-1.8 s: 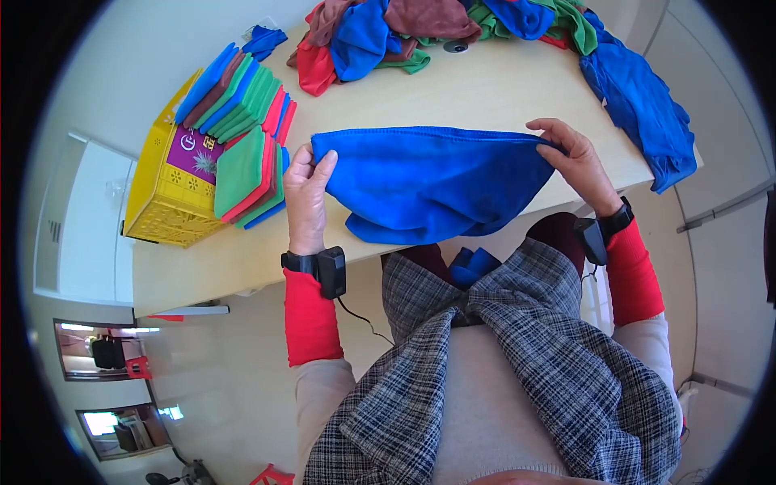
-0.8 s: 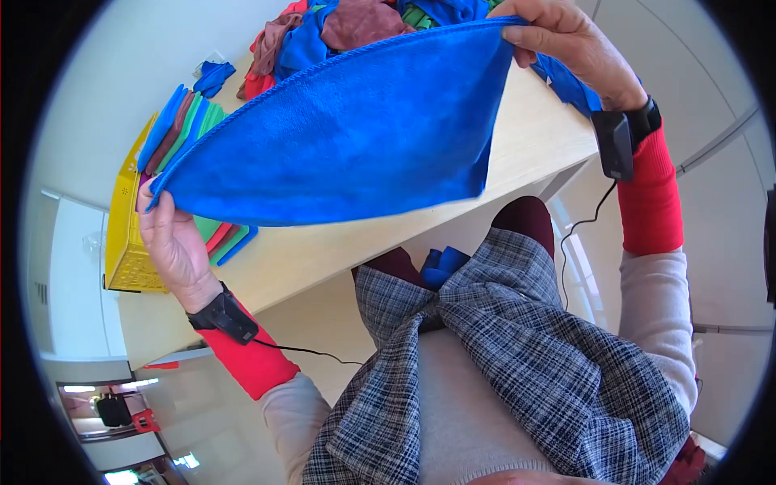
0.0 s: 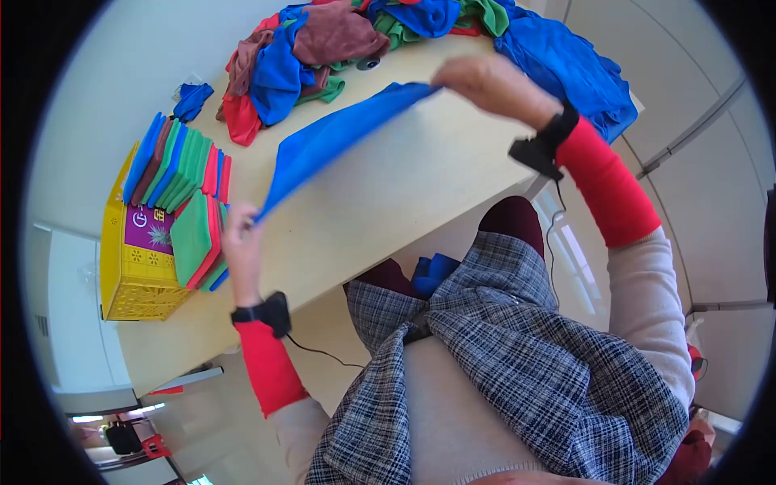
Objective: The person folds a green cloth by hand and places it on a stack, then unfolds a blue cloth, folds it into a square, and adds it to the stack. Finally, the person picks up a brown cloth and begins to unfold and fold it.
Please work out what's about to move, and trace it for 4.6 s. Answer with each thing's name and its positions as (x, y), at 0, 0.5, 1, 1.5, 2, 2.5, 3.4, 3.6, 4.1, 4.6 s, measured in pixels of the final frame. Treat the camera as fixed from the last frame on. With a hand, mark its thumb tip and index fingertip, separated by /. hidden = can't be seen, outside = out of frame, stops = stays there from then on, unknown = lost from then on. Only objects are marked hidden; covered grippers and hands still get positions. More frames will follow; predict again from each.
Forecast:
blue cloth: (333, 136) (366, 183) (371, 183) (370, 181) (371, 173) (371, 180) (387, 186) stops
left hand: (260, 222)/(255, 216) (310, 279)/(308, 272) (428, 220)/(430, 194) (439, 224)/(442, 189) (439, 226)/(442, 190) (440, 229)/(441, 199) (442, 194)/(439, 191) (438, 191)/(435, 190) (451, 194)/(448, 190) (454, 199)/(455, 196)
right hand: (448, 85)/(437, 82) (462, 193)/(453, 188) (401, 102)/(401, 107) (407, 85)/(398, 95) (423, 65)/(420, 70) (422, 185)/(415, 157) (471, 212)/(457, 204) (471, 210)/(451, 203) (475, 207)/(470, 199) (470, 203)/(468, 193)

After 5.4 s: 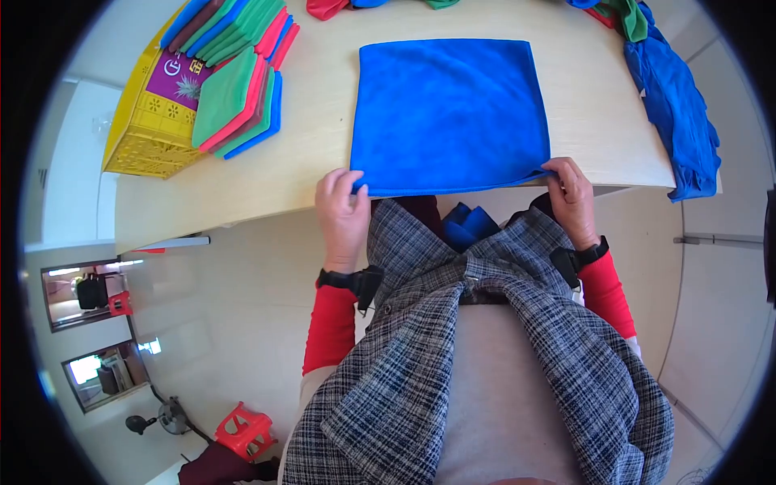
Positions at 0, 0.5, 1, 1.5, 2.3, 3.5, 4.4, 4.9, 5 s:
blue cloth: (449, 116) (449, 118) (452, 118) (450, 122) (471, 43) (463, 97) (465, 115) stops
left hand: (366, 187)/(363, 176) (358, 192)/(357, 182) (357, 186)/(359, 180) (361, 201)/(361, 191) (226, 19)/(218, 14) (362, 168)/(364, 162) (413, 135)/(408, 108) (413, 141)/(403, 107) (411, 141)/(400, 107)
right hand: (553, 176)/(548, 167) (553, 174)/(548, 163) (552, 171)/(550, 161) (552, 166)/(551, 157) (678, 36)/(674, 22) (570, 164)/(567, 156) (456, 133)/(472, 99) (522, 129)/(545, 104) (535, 128)/(557, 105)

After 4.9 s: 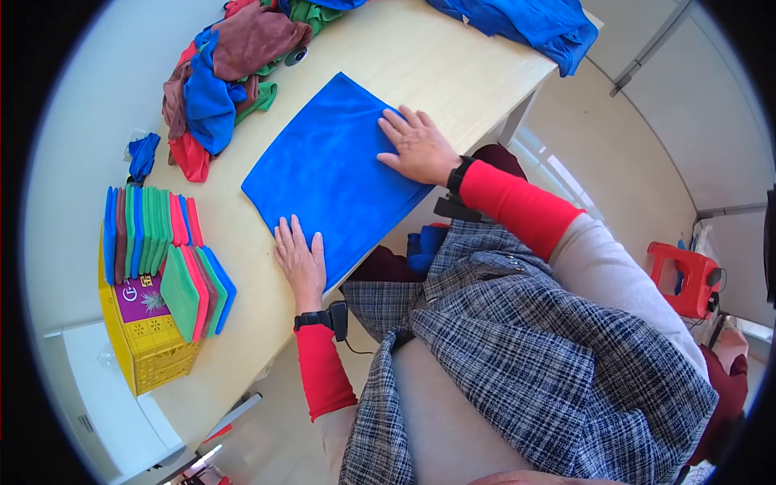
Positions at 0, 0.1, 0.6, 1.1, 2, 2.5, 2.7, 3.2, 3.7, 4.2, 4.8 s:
left hand: (317, 235)/(291, 217) (315, 237)/(289, 219) (300, 188)/(279, 175) (294, 186)/(272, 172) (274, 164)/(255, 161) (275, 164)/(257, 161) unknown
right hand: (380, 158)/(382, 119) (389, 147)/(391, 111) (319, 164)/(314, 131) (335, 116)/(338, 87) (317, 106)/(326, 81) (319, 107)/(327, 80) unknown

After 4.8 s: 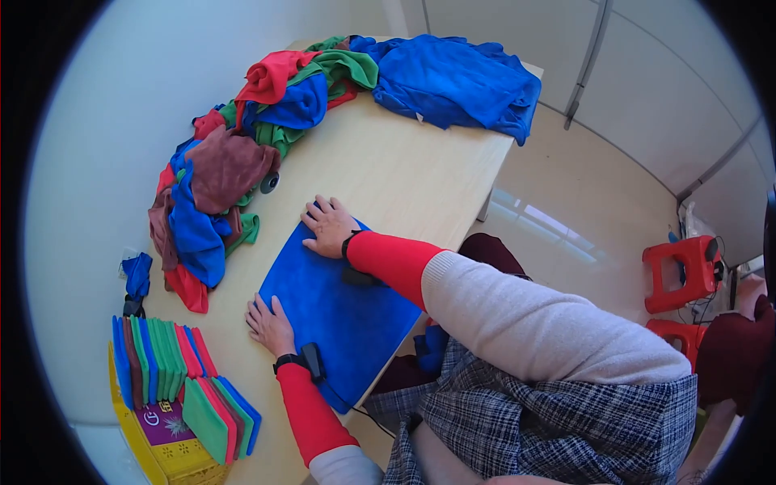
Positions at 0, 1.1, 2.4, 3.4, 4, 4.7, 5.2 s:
blue cloth: (339, 306) (339, 306) (348, 308) (339, 308) (348, 332) (340, 325) (339, 328)
left hand: (274, 297)/(255, 294) (285, 315)/(261, 309) (383, 368)/(371, 355) (341, 406)/(337, 397) (300, 404)/(295, 398) (295, 384)/(275, 377) (291, 386)/(267, 378)
right hand: (303, 242)/(303, 213) (312, 262)/(305, 233) (450, 282)/(438, 270) (432, 283)/(424, 279) (379, 270)/(377, 270) (370, 272)/(366, 251) (381, 275)/(370, 257)

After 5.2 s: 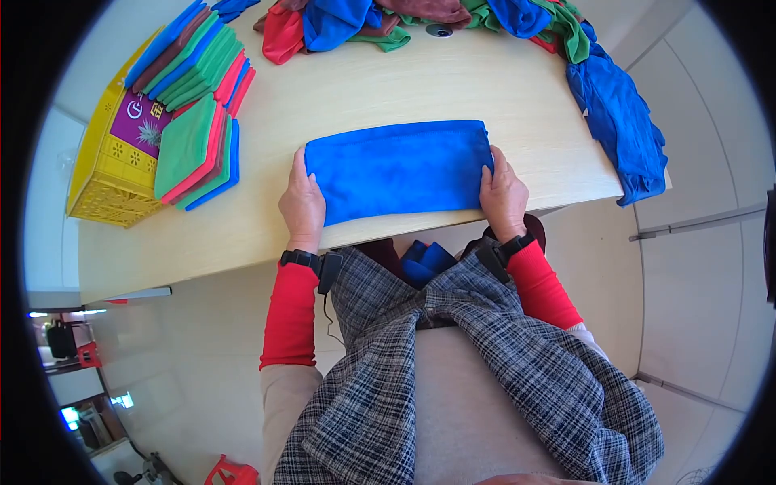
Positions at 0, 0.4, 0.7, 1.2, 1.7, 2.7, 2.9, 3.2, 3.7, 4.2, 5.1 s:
blue cloth: (398, 171) (398, 171) (399, 172) (399, 176) (400, 177) (405, 171) (402, 174) (396, 177) (406, 173) (408, 173) (415, 180)
left hand: (312, 174)/(301, 147) (314, 175)/(297, 149) (315, 204)/(292, 182) (313, 209)/(300, 189) (316, 212)/(300, 191) (372, 191)/(354, 161) (347, 186)/(327, 161) (336, 186)/(313, 161) (389, 187)/(378, 156) (353, 177)/(335, 152) (316, 236)/(312, 233)

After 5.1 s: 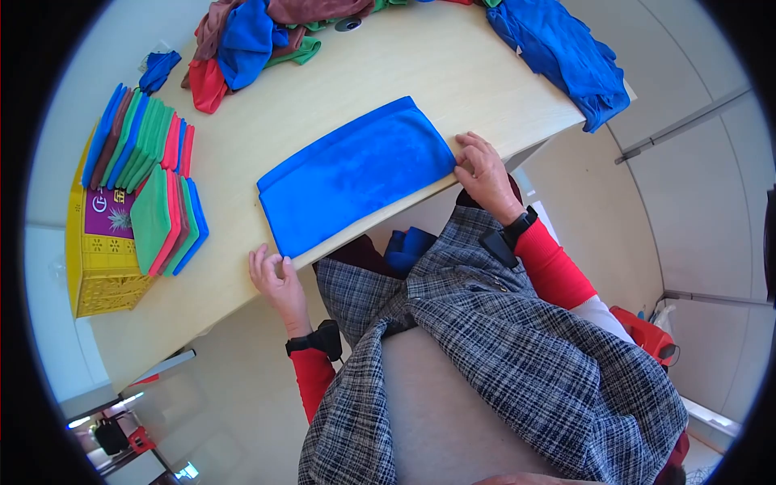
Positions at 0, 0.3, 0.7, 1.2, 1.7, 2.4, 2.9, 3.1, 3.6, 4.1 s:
blue cloth: (354, 177) (353, 177) (354, 178) (353, 178) (352, 175) (351, 169) (343, 174) (344, 176) (332, 179) (343, 167)
left hand: (285, 260)/(280, 259) (284, 261)/(279, 259) (284, 261)/(279, 260) (281, 262)/(276, 259) (336, 193)/(321, 167) (331, 173)/(316, 151) (280, 207)/(260, 207) (283, 212)/(269, 218) (257, 207)/(262, 195) (332, 135)/(325, 136)
right hand: (458, 168)/(461, 162) (460, 168)/(462, 162) (459, 168)/(460, 161) (461, 164)/(463, 156) (346, 183)/(341, 148) (333, 172)/(331, 139) (399, 133)/(406, 104) (403, 134)/(414, 102) (335, 245)/(328, 185) (341, 258)/(334, 217)

